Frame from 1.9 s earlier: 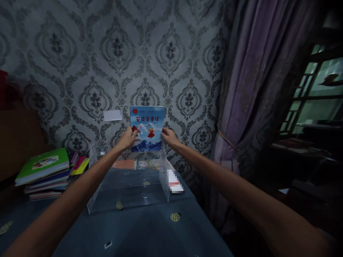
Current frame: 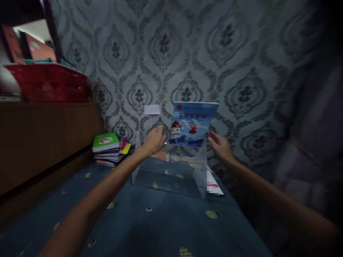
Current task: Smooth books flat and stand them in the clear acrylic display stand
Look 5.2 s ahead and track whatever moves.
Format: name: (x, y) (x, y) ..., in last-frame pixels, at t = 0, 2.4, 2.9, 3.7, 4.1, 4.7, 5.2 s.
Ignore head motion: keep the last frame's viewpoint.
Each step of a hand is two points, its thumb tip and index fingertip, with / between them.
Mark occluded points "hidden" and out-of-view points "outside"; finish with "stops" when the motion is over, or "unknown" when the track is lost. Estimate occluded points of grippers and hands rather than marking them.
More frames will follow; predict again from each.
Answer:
green Journey to the West book: (106, 141) (103, 142) (101, 131) (102, 202) (120, 231) (145, 232) (144, 231)
left hand: (164, 136)/(163, 127) (104, 151)/(105, 143) (97, 132)/(94, 132) (79, 225)/(92, 205) outside/(117, 250) (138, 250)/(144, 226) (147, 206)/(147, 194)

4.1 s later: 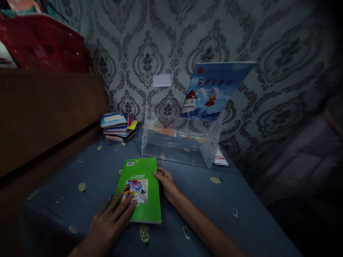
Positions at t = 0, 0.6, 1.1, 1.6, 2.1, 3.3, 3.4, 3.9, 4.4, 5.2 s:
green Journey to the West book: (138, 188) (159, 190) stops
left hand: (125, 214)/(137, 201) (153, 201)/(157, 186) (159, 172)/(159, 163) (155, 170)/(159, 163) (154, 169)/(155, 161) (151, 167)/(152, 160) (151, 167)/(152, 160) (150, 167)/(152, 160) (150, 167)/(152, 160) (150, 189)/(156, 180)
right hand: (153, 171)/(154, 168) (171, 176)/(171, 172) (171, 177)/(172, 175) (159, 182)/(153, 170) (166, 170)/(164, 161) (169, 174)/(168, 164) (170, 178)/(168, 167) (169, 229)/(164, 202) (169, 230)/(163, 206) (165, 203)/(169, 202)

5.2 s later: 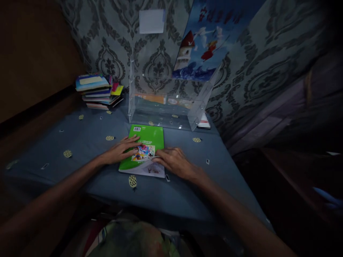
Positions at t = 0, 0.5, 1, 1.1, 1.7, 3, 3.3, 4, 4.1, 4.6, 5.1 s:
green Journey to the West book: (144, 149) (144, 148) (145, 148) (145, 148) (147, 145) (153, 113) (152, 117) (153, 147) stops
left hand: (138, 151)/(143, 144) (122, 160)/(135, 151) (131, 170)/(140, 151) (131, 170)/(140, 151) (132, 165)/(140, 146) (131, 103)/(141, 108) (130, 102)/(139, 106) (143, 130)/(144, 132) (143, 134)/(140, 130) (144, 136)/(141, 130) (141, 135)/(142, 130)
right hand: (151, 159)/(155, 158) (153, 150)/(156, 155) (158, 171)/(156, 162) (158, 181)/(155, 164) (164, 162)/(157, 151) (170, 113)/(159, 115) (169, 113)/(157, 117) (169, 135)/(165, 139) (168, 137)/(164, 139) (167, 142)/(166, 135) (151, 139)/(145, 134)

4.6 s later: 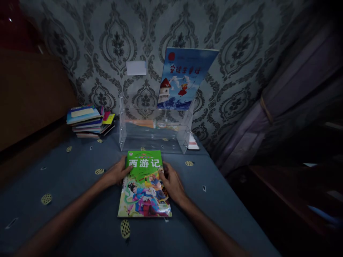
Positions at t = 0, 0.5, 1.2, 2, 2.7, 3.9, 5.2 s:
left hand: (135, 167)/(132, 159) (132, 165)/(134, 159) (134, 165)/(136, 157) (160, 178)/(166, 171) (167, 219)/(170, 198) (166, 211)/(166, 191) (149, 189)/(154, 178)
right hand: (160, 170)/(158, 163) (143, 169)/(137, 164) (158, 156)/(152, 152) (158, 153)/(153, 150) (155, 161)/(151, 155) (162, 179)/(154, 171) (163, 203)/(158, 186)

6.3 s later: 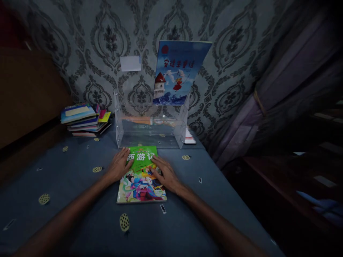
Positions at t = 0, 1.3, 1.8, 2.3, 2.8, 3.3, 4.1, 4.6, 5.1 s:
left hand: (132, 159)/(131, 151) (153, 154)/(158, 150) (153, 160)/(160, 157) (155, 175)/(163, 173) (155, 200)/(167, 199) (145, 208)/(160, 202) (112, 213)/(129, 202) (124, 180)/(129, 171) (127, 162)/(125, 157)
right hand: (152, 170)/(150, 160) (155, 170)/(151, 160) (162, 164)/(156, 158) (164, 163)/(158, 157) (160, 169)/(154, 164) (162, 190)/(155, 177) (132, 223)/(125, 197) (153, 183)/(150, 167) (152, 174)/(150, 163)

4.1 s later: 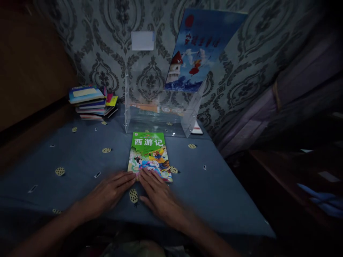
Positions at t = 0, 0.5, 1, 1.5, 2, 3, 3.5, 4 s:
green Journey to the West book: (149, 155) (149, 155) (149, 155) (156, 151) (158, 162) (152, 158) stops
left hand: (123, 187)/(140, 180) (133, 161)/(138, 153) (136, 145)/(134, 141) (145, 137)/(146, 132) (135, 165)/(149, 162) (129, 163)/(148, 157) (139, 147)/(143, 141) (142, 145)/(145, 140)
right hand: (141, 196)/(135, 175) (161, 166)/(158, 151) (159, 158)/(158, 148) (169, 147)/(164, 142) (172, 159)/(166, 153) (170, 159)/(159, 153) (145, 144)/(140, 136) (162, 142)/(158, 136)

